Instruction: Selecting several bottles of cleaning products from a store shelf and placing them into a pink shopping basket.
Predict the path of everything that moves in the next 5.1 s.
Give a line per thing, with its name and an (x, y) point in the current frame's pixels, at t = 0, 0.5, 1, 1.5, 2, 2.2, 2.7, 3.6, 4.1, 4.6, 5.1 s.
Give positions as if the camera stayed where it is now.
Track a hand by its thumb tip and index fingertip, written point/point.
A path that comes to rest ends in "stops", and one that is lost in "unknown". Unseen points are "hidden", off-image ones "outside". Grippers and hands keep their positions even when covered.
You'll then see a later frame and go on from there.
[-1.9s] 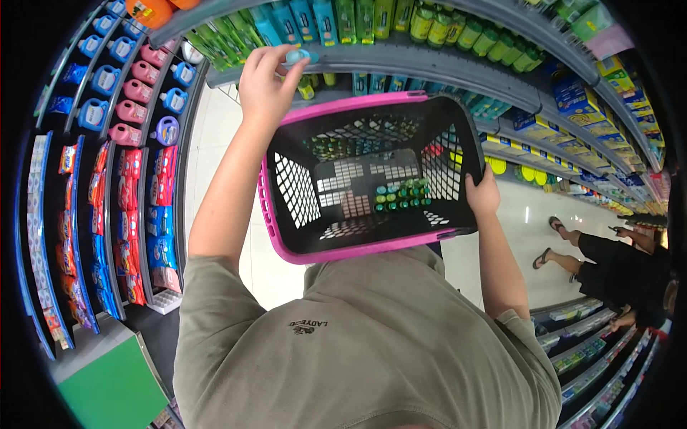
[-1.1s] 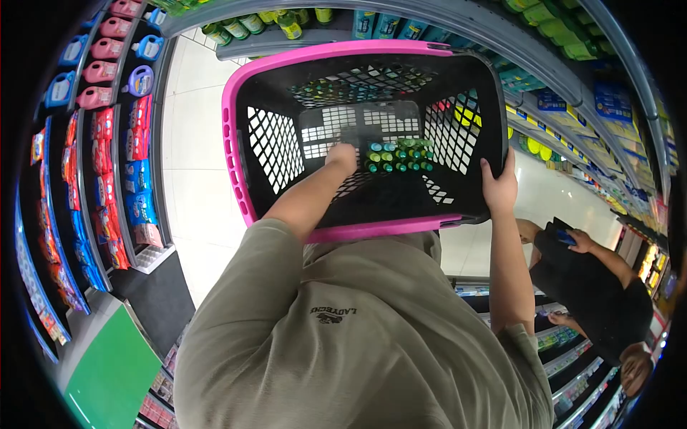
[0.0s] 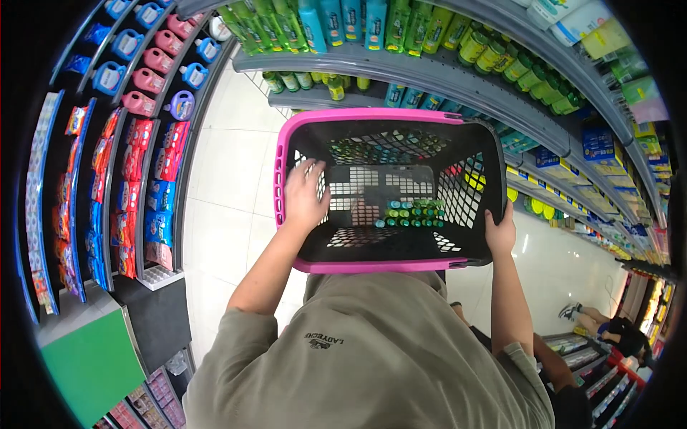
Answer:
slim blue bottle: (310, 27) (310, 27) (310, 27) (316, 24) (326, 37) (334, 104) (362, 208) (365, 218) (367, 224) (361, 233) (368, 227)
left hand: (325, 190)/(319, 168) (298, 199)/(272, 171) (298, 120)/(284, 104) (317, 5)/(295, 2) (322, 30)/(308, 15) (335, 91)/(320, 75) (359, 206)/(361, 200) (363, 231)/(363, 229) (358, 205)/(355, 188) (302, 202)/(271, 181) (288, 123)/(269, 108)

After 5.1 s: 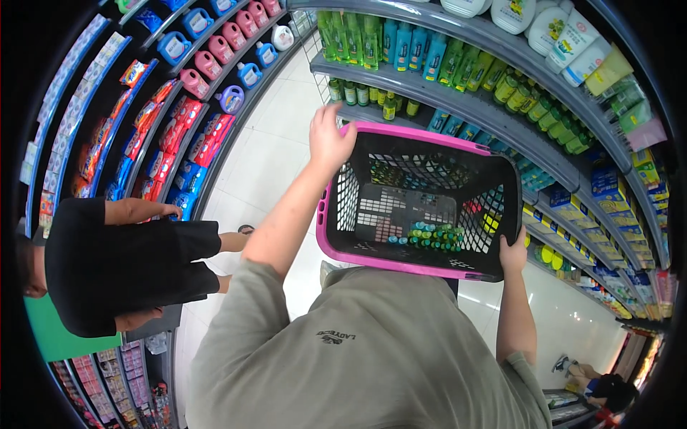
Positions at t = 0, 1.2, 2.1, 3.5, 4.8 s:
slim green bottle: (370, 44) (379, 64) (384, 228) (383, 237) (383, 237)
left hand: (351, 122)/(339, 105) (379, 58)/(368, 46) (379, 226)/(380, 225) (375, 186)/(368, 181) (354, 57)/(339, 48)

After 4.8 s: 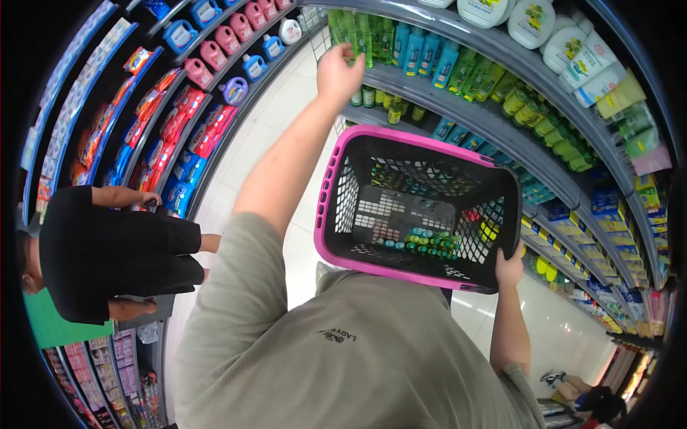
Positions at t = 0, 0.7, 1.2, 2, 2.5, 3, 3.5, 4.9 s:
slim green bottle: (362, 36) (367, 44) (364, 133) (370, 236) stops
left hand: (365, 59)/(350, 48) (372, 35)/(358, 27) (363, 125)/(359, 111) (366, 230)/(366, 230) (362, 245)/(364, 244) (381, 214)/(379, 209) (334, 194)/(313, 175) (359, 37)/(345, 27)

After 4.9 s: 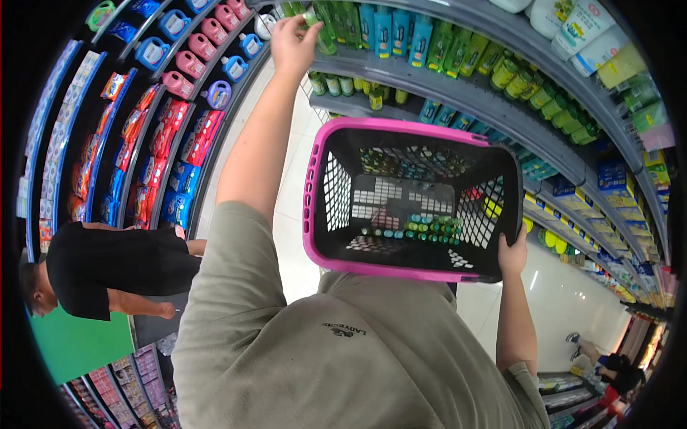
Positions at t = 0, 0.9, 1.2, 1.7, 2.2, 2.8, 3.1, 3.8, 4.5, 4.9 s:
slim green bottle: (321, 34) (365, 203) hidden hidden hidden (353, 229) stops
slim green bottle: (301, 34) (301, 34) (301, 34) (301, 34) (301, 34) (301, 34) (301, 34) (301, 27) (266, 73) (367, 178)
left hand: (319, 25)/(303, 18) (363, 203)/(363, 197) (356, 216)/(354, 214) (351, 233)/(352, 231) (356, 225)/(355, 222) (322, 209)/(297, 184) (323, 210)/(303, 183) (293, 17)/(277, 13) (252, 63)/(239, 70) (367, 173)/(359, 166)

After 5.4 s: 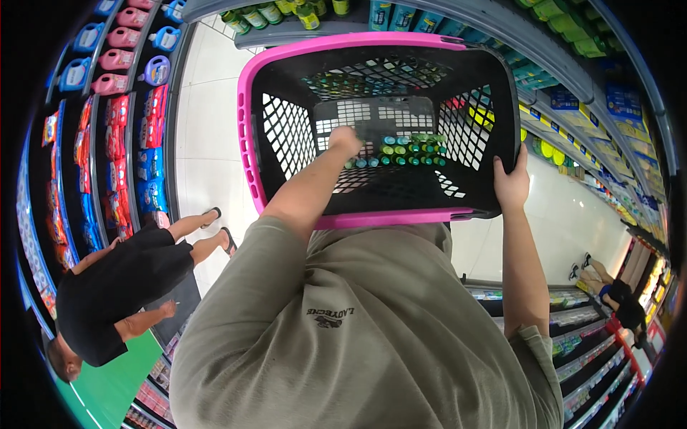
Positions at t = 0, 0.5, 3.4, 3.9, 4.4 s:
slim blue bottle: (374, 162) (374, 160) (364, 175) stops
slim blue bottle: (361, 163) hidden (352, 176) stops
slim green bottle: (349, 164) hidden (341, 178) stops
slim green bottle: (332, 166) (333, 165) (325, 178) stops
slim green bottle: (321, 167) (323, 165) (313, 179) stops
slim green bottle: (357, 143) hidden (355, 167) stops
left hand: (357, 143)/(354, 140) (367, 157)/(360, 154) (281, 175)/(252, 154) (288, 170)/(262, 148) (281, 179)/(253, 159)

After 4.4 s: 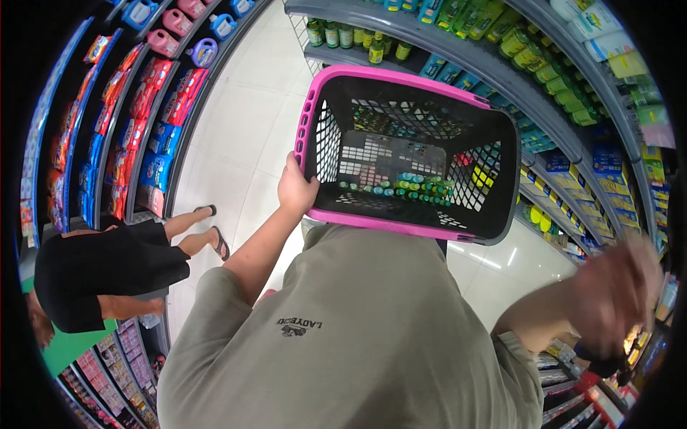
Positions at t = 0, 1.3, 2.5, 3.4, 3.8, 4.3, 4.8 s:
slim green bottle: (343, 184) hidden outside outside outside outside hidden
left hand: (312, 179)/(291, 153) (336, 194)/(337, 193) outside outside outside (310, 5)/outside (354, 191)/(346, 182)
right hand: (620, 343)/(658, 311) (495, 206)/(514, 201) stops

